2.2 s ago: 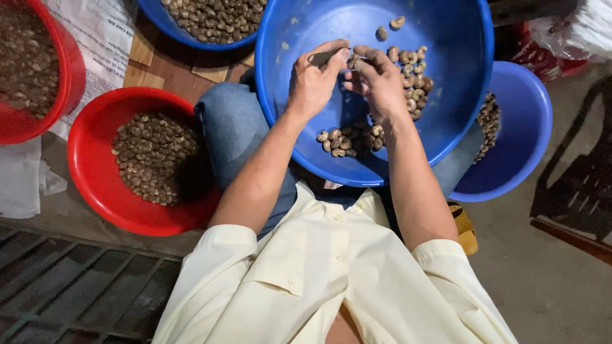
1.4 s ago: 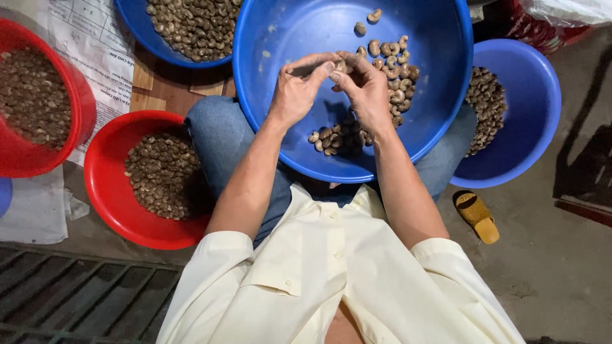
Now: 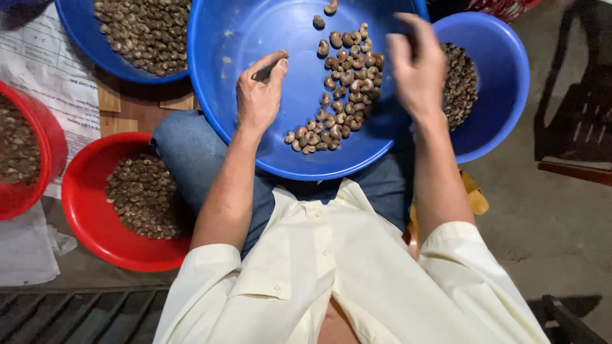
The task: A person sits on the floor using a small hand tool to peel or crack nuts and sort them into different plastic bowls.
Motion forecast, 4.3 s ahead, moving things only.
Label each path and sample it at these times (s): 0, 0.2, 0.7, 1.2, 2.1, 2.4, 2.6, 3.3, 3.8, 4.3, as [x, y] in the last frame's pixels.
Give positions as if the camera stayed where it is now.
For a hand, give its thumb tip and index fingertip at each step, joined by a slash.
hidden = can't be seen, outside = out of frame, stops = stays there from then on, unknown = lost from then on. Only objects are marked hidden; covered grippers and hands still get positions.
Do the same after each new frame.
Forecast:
small dark knife: [267, 70] [268, 74] [283, 75] [261, 87] [271, 96] [269, 95] [270, 95] [269, 91] [261, 89] [264, 83]
cashew nut: hidden hidden hidden [286, 77] [286, 86] [287, 84] [291, 86] [298, 87] [298, 85] hidden
left hand: [284, 67]/[283, 56] [284, 70]/[283, 58] [295, 73]/[294, 64] [284, 81]/[287, 71] [291, 89]/[288, 81] [291, 90]/[285, 82] [290, 89]/[286, 81] [289, 87]/[289, 78] [283, 84]/[284, 76] [288, 77]/[285, 68]
right hand: [393, 40]/[398, 17] [329, 28]/outside [321, 77]/[320, 68] [290, 88]/[284, 74] [291, 94]/[279, 83] [292, 94]/[282, 81] [295, 94]/[284, 83] [302, 96]/[293, 86] [299, 95]/[296, 82] [477, 81]/[496, 66]

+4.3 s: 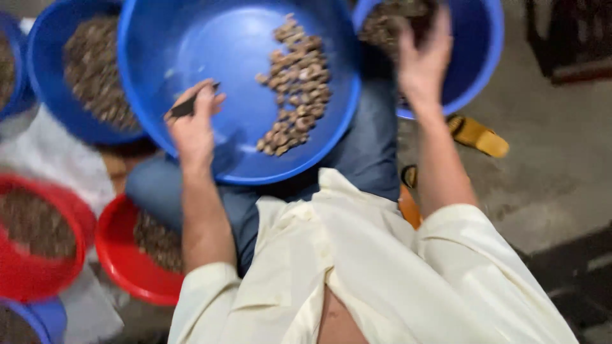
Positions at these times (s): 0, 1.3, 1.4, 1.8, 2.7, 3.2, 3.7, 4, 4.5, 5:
small dark knife: [189, 104] [198, 98] [200, 98] [197, 100] [196, 98] [206, 94] [207, 92] [208, 91] [203, 100] [210, 99]
left hand: [208, 91]/[206, 82] [218, 86]/[220, 74] [219, 87]/[221, 74] [218, 86]/[221, 76] [214, 85]/[216, 74] [218, 87]/[218, 76] [218, 86]/[218, 75] [220, 87]/[222, 76] [221, 92]/[225, 79] [228, 93]/[232, 83]
right hand: [391, 25]/[404, 2] [236, 84]/[233, 77] [236, 85]/[232, 67] [235, 87]/[236, 72] [242, 80]/[246, 72] [354, 40]/[363, 27] [272, 128]/[267, 124] [276, 123]/[270, 117] [247, 78]/[241, 62] [244, 95]/[235, 73]

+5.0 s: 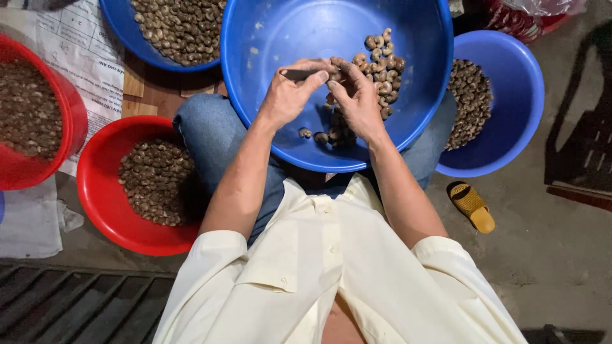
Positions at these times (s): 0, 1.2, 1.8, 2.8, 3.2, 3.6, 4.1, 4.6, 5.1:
cashew nut: hidden hidden hidden [332, 66] [336, 68] [445, 59] hidden hidden hidden
left hand: [323, 77]/[330, 70] [316, 69]/[320, 59] [315, 69]/[317, 60] [317, 67]/[323, 57] [321, 69]/[328, 62] [315, 65]/[320, 58] [315, 71]/[320, 61] [317, 70]/[323, 61] [318, 75]/[327, 65]
right hand: [331, 85]/[331, 63] [495, 74]/[505, 63] [344, 84]/[338, 72] [336, 74]/[339, 61] [334, 79]/[340, 66] [440, 71]/[454, 59] [352, 91]/[360, 73] [337, 84]/[335, 84] [334, 79]/[333, 69]

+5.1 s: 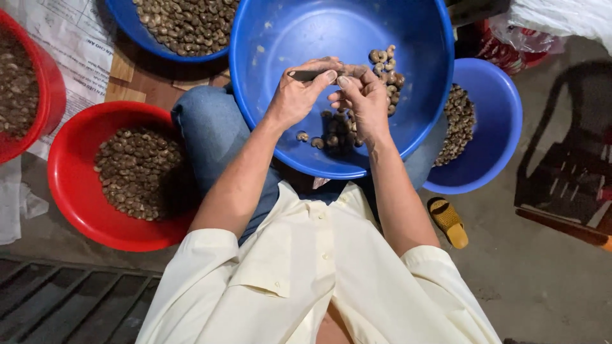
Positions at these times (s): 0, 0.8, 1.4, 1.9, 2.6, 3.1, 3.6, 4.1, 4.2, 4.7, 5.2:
cashew nut: hidden hidden hidden hidden hidden hidden [342, 79] [343, 79] [344, 80] [343, 87] [440, 90]
left hand: [329, 76]/[338, 67] [332, 77]/[339, 67] [335, 77]/[340, 66] [337, 80]/[344, 71] [325, 73]/[328, 65] [327, 73]/[330, 68] [337, 75]/[338, 71] [337, 76]/[340, 71] [339, 79]/[342, 74] [344, 81]/[345, 77] [325, 72]/[328, 66]
right hand: [342, 81]/[341, 72] [351, 80]/[342, 77] [340, 85]/[345, 83] [351, 82]/[342, 73] [483, 97]/[500, 88] [332, 118]/[328, 107] [346, 84]/[344, 73] [350, 83]/[343, 72] [350, 83]/[343, 72] [347, 87]/[343, 79] [432, 103]/[435, 93]

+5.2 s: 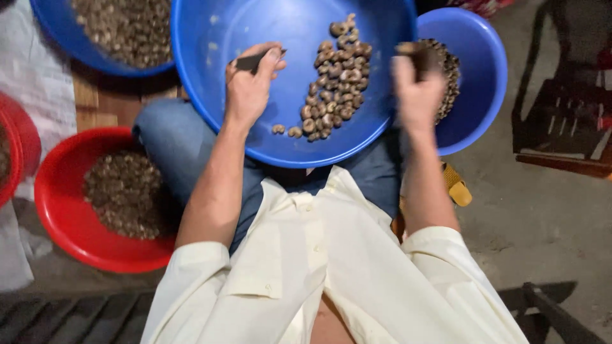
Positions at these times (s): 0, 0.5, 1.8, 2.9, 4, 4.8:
small dark knife: [253, 61] [269, 62] [262, 78] [271, 63] [263, 61] [264, 62]
cashew nut: hidden hidden [287, 72] [309, 56] hidden hidden
left hand: [275, 55]/[279, 48] [285, 61]/[288, 54] [281, 73]/[285, 66] [298, 60]/[300, 50] [285, 58]/[285, 48] [289, 58]/[290, 49]
right hand: [399, 64]/[401, 53] [315, 121]/[305, 102] [289, 81]/[281, 70] [312, 64]/[307, 68] [312, 118]/[305, 102] [297, 98]/[298, 94]

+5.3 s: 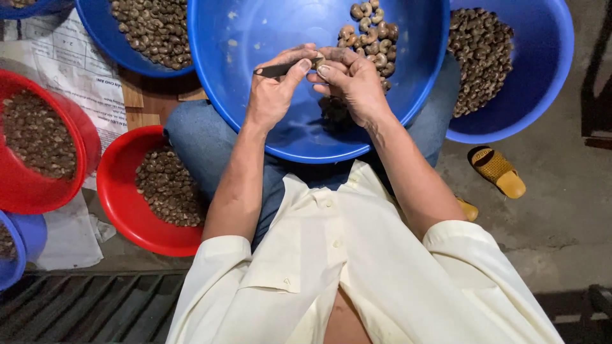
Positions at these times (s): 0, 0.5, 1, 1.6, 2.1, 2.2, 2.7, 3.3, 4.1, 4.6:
small dark knife: [279, 70] [277, 71] [278, 70] [277, 67] [281, 74] [280, 73] [284, 76] [267, 65] [272, 64] [273, 69]
left hand: [307, 66]/[315, 56] [307, 65]/[313, 55] [305, 63]/[312, 53] [304, 59]/[311, 54] [310, 66]/[314, 60] [310, 70]/[316, 62] [310, 72]/[316, 61] [291, 56]/[295, 48] [292, 60]/[296, 49] [301, 64]/[308, 54]
right hand: [322, 70]/[319, 53] [323, 69]/[325, 54] [326, 69]/[325, 53] [325, 68]/[331, 53] [323, 74]/[330, 59] [321, 76]/[331, 54] [317, 84]/[327, 54] [445, 51]/[472, 27] [318, 105]/[320, 99] [322, 69]/[322, 50]

